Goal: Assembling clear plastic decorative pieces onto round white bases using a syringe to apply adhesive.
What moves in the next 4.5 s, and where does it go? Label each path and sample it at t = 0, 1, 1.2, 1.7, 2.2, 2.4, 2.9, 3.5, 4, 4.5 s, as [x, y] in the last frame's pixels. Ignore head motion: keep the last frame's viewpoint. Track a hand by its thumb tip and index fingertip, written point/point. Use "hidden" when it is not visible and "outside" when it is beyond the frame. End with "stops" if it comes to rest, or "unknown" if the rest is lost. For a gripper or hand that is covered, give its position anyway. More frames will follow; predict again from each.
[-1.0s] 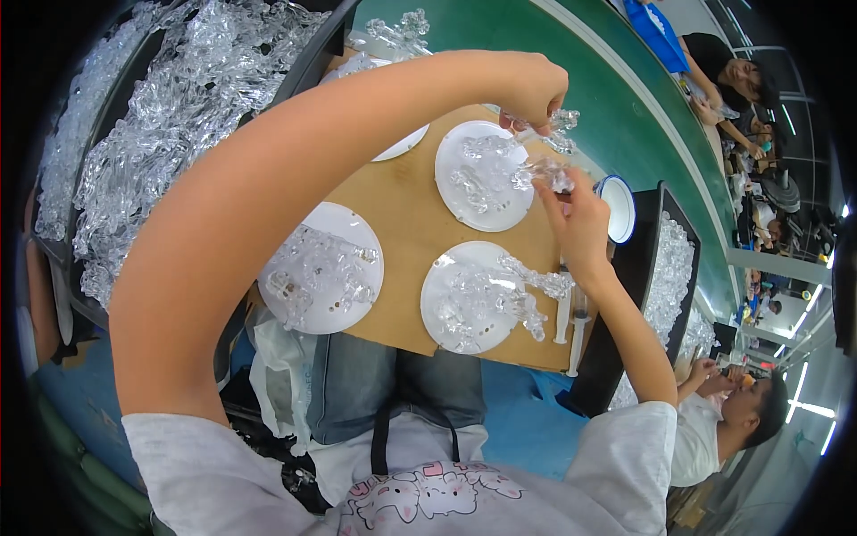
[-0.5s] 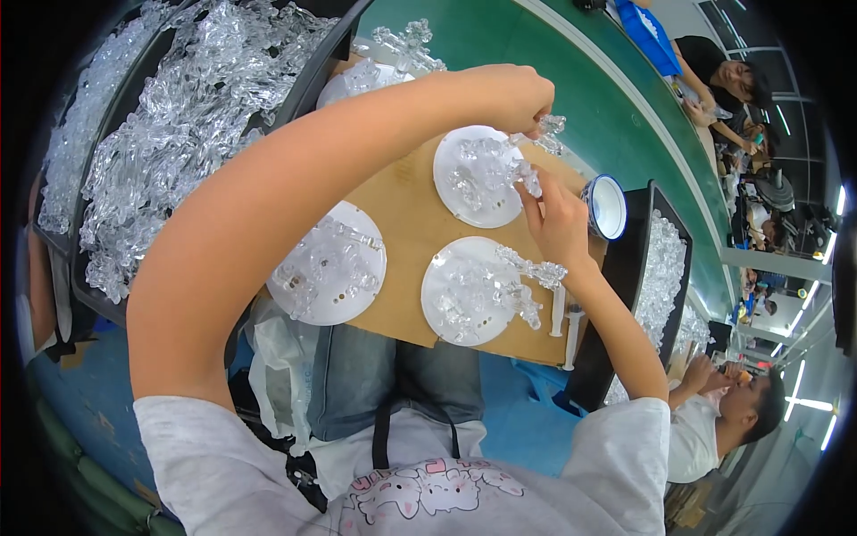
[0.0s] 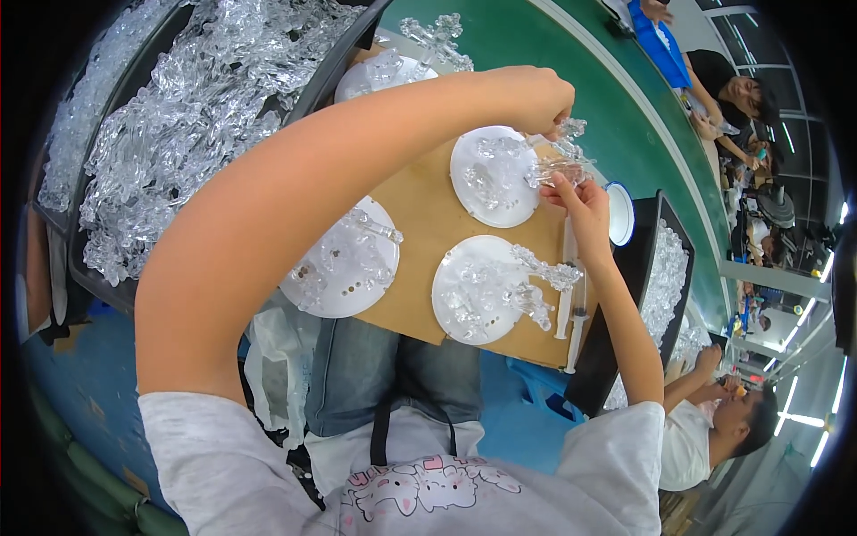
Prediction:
clear plastic figurine: hidden hidden hidden hidden outside [447, 6] [584, 71] [471, 91] [481, 84] [490, 84]
left hand: [555, 138]/[543, 128] [554, 138]/[547, 125] [539, 124]/[545, 104] [242, 52]/outside [224, 11]/outside [431, 5]/outside [430, 57]/[442, 22] [434, 44]/[427, 37] [459, 46]/[453, 42] [478, 40]/[467, 39]
right hand: [557, 175]/[552, 182] [543, 182]/[550, 175] [541, 190]/[553, 172] [617, 203]/[622, 178] [600, 172]/[607, 131] [515, 84]/[524, 16] [592, 52]/[567, 53] [467, 93]/[476, 88] [474, 76]/[482, 80] [489, 73]/[495, 78]

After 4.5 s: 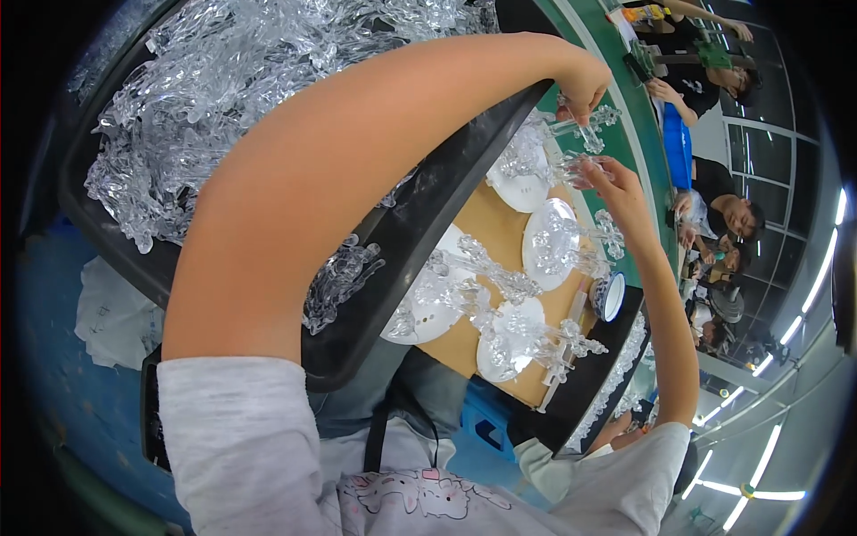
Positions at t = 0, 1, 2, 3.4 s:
left hand: [582, 128]/[572, 119] [581, 132]/[564, 122] [553, 137]/[575, 122] [555, 137]/[573, 121]
right hand: [583, 165]/[579, 164] [569, 171]/[575, 172] [553, 177]/[568, 172] [555, 174]/[552, 175]

